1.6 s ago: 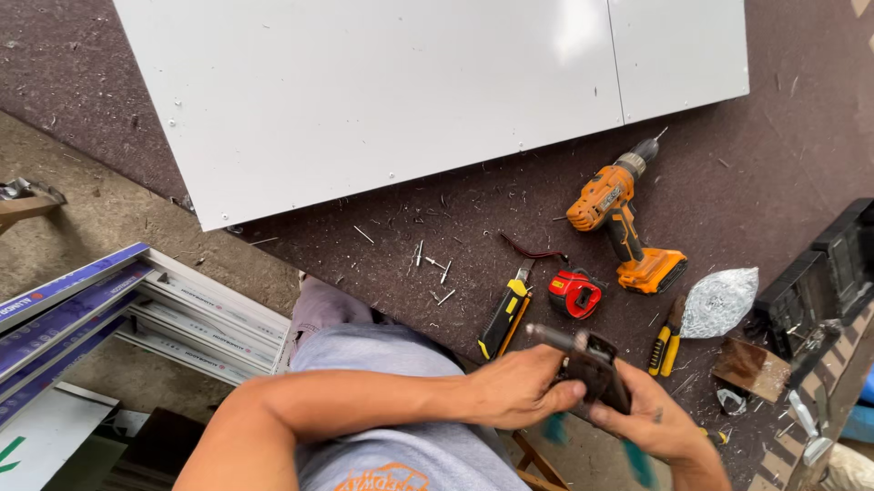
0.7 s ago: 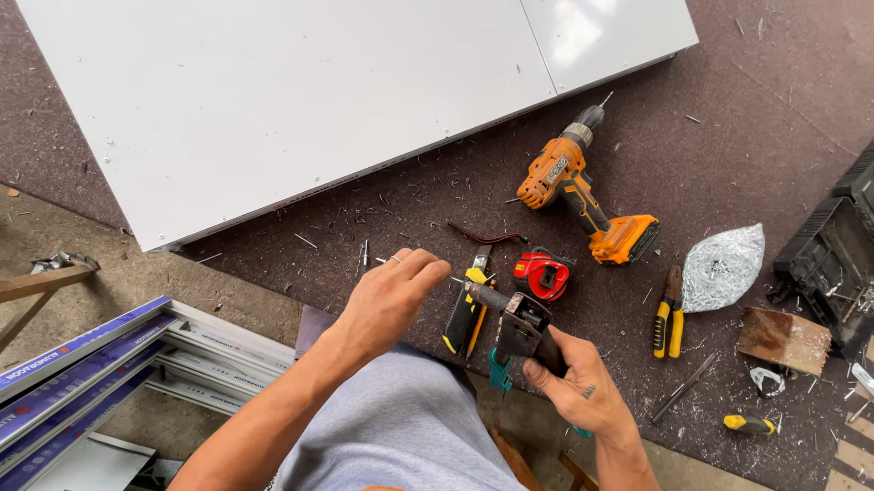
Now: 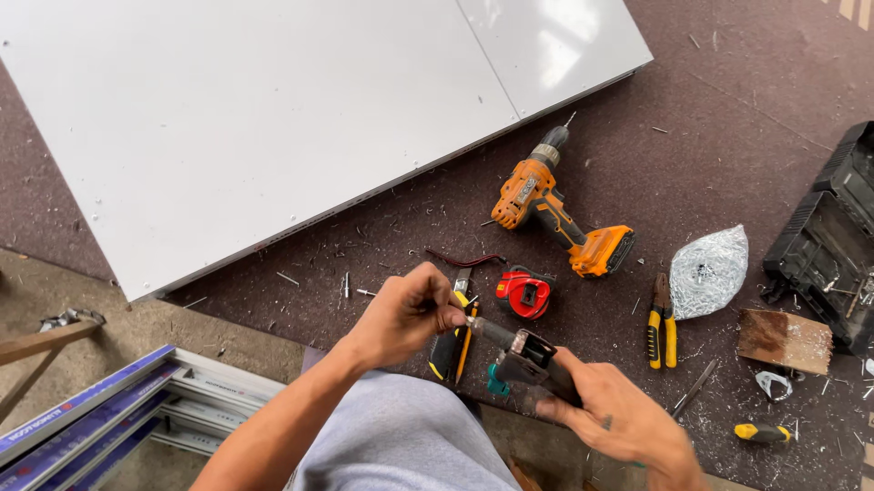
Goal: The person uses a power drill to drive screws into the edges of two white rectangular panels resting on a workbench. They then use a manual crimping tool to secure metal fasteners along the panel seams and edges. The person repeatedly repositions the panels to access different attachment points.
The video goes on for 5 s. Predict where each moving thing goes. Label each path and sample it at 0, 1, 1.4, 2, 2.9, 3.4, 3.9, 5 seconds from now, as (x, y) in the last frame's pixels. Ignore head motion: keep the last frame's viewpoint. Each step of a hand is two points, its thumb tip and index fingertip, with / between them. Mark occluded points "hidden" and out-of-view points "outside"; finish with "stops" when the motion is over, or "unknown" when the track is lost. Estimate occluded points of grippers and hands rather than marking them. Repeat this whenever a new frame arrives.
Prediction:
white rectangular panel: (294, 109) (294, 109) (294, 109) (314, 72) outside (360, 51) (292, 98) (316, 120)
orange cordless drill: (541, 205) (541, 205) (541, 205) (541, 205) (541, 205) (541, 205) (541, 205) (569, 255)
teal-handled rivet gun: (530, 366) (624, 348) (619, 361) (611, 381) stops
left hand: (460, 311)/(437, 300) (352, 314)/(348, 302) outside outside (52, 144)/(70, 183) (258, 204)/(274, 216) (172, 190)/(187, 208) (336, 244)/(311, 194)
right hand: (537, 404)/(534, 354) (623, 360)/(672, 354) (503, 313)/(519, 286) (265, 284)/(308, 280) (466, 156)/(474, 117) (570, 226)/(585, 204) (544, 312)/(553, 295) (547, 285)/(554, 245)

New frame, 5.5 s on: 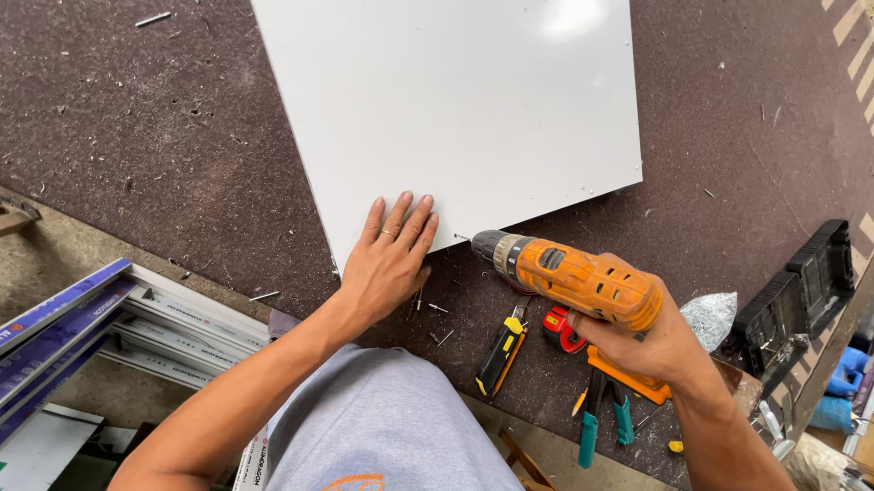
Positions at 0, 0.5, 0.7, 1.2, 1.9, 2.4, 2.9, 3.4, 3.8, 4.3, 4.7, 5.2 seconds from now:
orange cordless drill: (587, 289) (570, 286) (581, 276) (578, 271) (574, 270) (695, 324) (652, 240) (658, 260) stops
teal-handled rivet gun: (601, 400) (601, 400) (601, 400) (601, 400) (601, 400) (601, 400) (601, 400) (601, 400) (654, 419) (641, 390) (526, 333) (501, 320)
left hand: (421, 272)/(431, 220) (423, 261)/(444, 218) (425, 261)/(445, 219) (428, 263)/(446, 221) (429, 261)/(446, 220) (423, 265)/(444, 224) (448, 275)/(450, 250) (426, 271)/(429, 230) (475, 274)/(486, 233) (460, 332)/(464, 307) (458, 348)/(461, 336) (480, 275)/(512, 287)
right hand: (572, 323)/(566, 295) (551, 305)/(558, 271) (560, 303)/(576, 276) (563, 310)/(570, 276) (556, 308)/(570, 276) (660, 361)/(654, 322) (650, 266)/(687, 237) (618, 361)/(655, 353) (617, 413)/(662, 403) (633, 413)/(627, 368) (524, 300)/(517, 297) (507, 283)/(508, 293)

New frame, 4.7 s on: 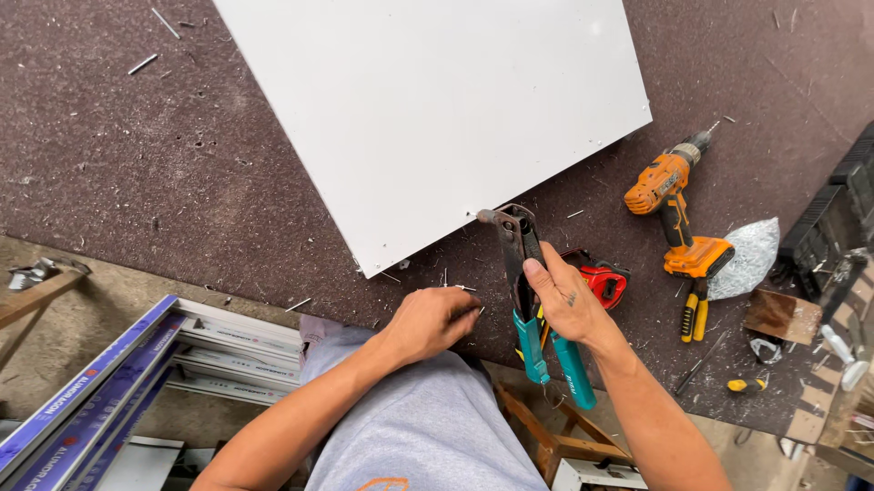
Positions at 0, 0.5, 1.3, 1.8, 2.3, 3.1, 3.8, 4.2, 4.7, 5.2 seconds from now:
white rectangular panel: (430, 102) (430, 102) (430, 102) (430, 102) (430, 102) (430, 102) (430, 102) (430, 102) (430, 102) outside
teal-handled rivet gun: (535, 293) (512, 285) (521, 292) (523, 294) (517, 296) (505, 292) (499, 285) (581, 380) (662, 331) (691, 329)
left hand: (473, 318)/(475, 306) (486, 245)/(519, 252) (493, 228)/(527, 243) (493, 228)/(527, 242) (490, 227)/(524, 247) (482, 222)/(514, 240) (477, 224)/(508, 244) (557, 350)/(562, 346) (451, 242)/(451, 207) (223, 46)/(204, 35)
right hand: (530, 262)/(524, 260) (510, 248)/(514, 258) (492, 365)/(505, 355) (500, 365)/(503, 357) (502, 363)/(493, 347) (479, 357)/(485, 346) (484, 353)/(489, 346) (645, 490)/(637, 448) (639, 366)/(656, 368) (476, 258)/(489, 239)

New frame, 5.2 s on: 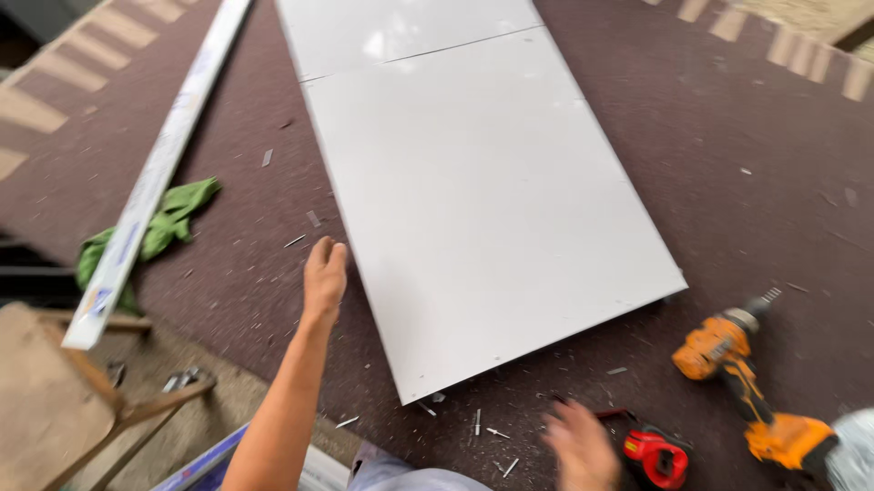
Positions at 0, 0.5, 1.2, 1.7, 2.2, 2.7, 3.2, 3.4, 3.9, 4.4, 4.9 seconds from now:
white rectangular panel: (464, 157) (459, 135) (505, 103) (422, 192) (403, 230) (400, 243) stops
orange cordless drill: (731, 366) (731, 366) (731, 366) (731, 366) (731, 366) (731, 366) (712, 364) (698, 363) (739, 430) (647, 388) (635, 380)
left hand: (339, 244)/(329, 237) (393, 223)/(384, 225) (373, 203)/(371, 209) (305, 326)/(319, 331) (316, 308)/(325, 330) (341, 322)/(327, 322) (515, 373)/(524, 337) (503, 358)/(521, 334) (501, 361)/(510, 328) (504, 356)/(516, 331) unknown
right hand: (531, 417)/(548, 398) (525, 352)/(560, 338) unknown

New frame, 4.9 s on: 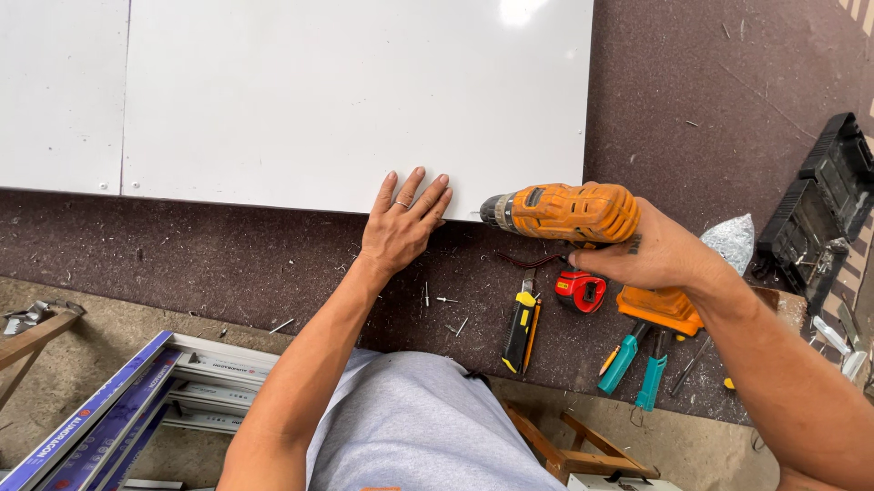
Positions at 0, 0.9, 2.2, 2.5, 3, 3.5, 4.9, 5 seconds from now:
orange cordless drill: (580, 221) (604, 207) (573, 219) (563, 218) (560, 216) (559, 214) (475, 217) (445, 216)
right hand: (574, 261)/(560, 219) (589, 252)/(573, 220) (576, 259)/(564, 226) (572, 261)/(559, 231) (572, 256)/(558, 226) (568, 253)/(555, 218) (507, 250)/(490, 195) (482, 247)/(466, 195)

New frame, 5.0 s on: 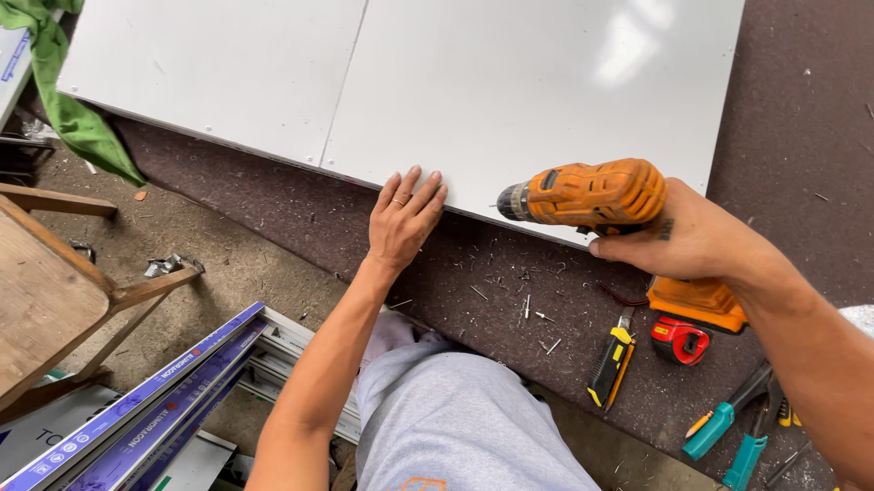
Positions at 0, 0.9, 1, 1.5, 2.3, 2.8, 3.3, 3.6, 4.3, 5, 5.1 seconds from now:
orange cordless drill: (597, 200) (548, 186) (545, 193) (540, 191) (529, 184) (510, 177) (788, 291) (758, 266) (715, 262) stops
small metal rivet: (544, 316) (544, 316) (544, 316) (544, 316) (544, 316) (544, 316) (544, 316) (544, 316) (541, 337) (576, 324) (578, 324)
left hand: (437, 204)/(444, 185) (430, 198)/(444, 186) (431, 199)/(445, 186) (433, 200)/(445, 189) (427, 197)/(440, 186) (431, 197)/(438, 183) (448, 220)/(441, 191) (518, 253)/(513, 233) (523, 337)/(511, 334) (561, 342)/(556, 329) (564, 344)/(559, 331)
right hand: (598, 249)/(587, 204) (553, 232)/(539, 197) (552, 234)/(536, 196) (545, 229)/(532, 193) (538, 224)/(523, 190) (530, 220)/(516, 186) (769, 334)/(808, 264) (744, 289)/(799, 265) (841, 345)/(843, 339) (818, 343)/(824, 342) (826, 341)/(830, 341)

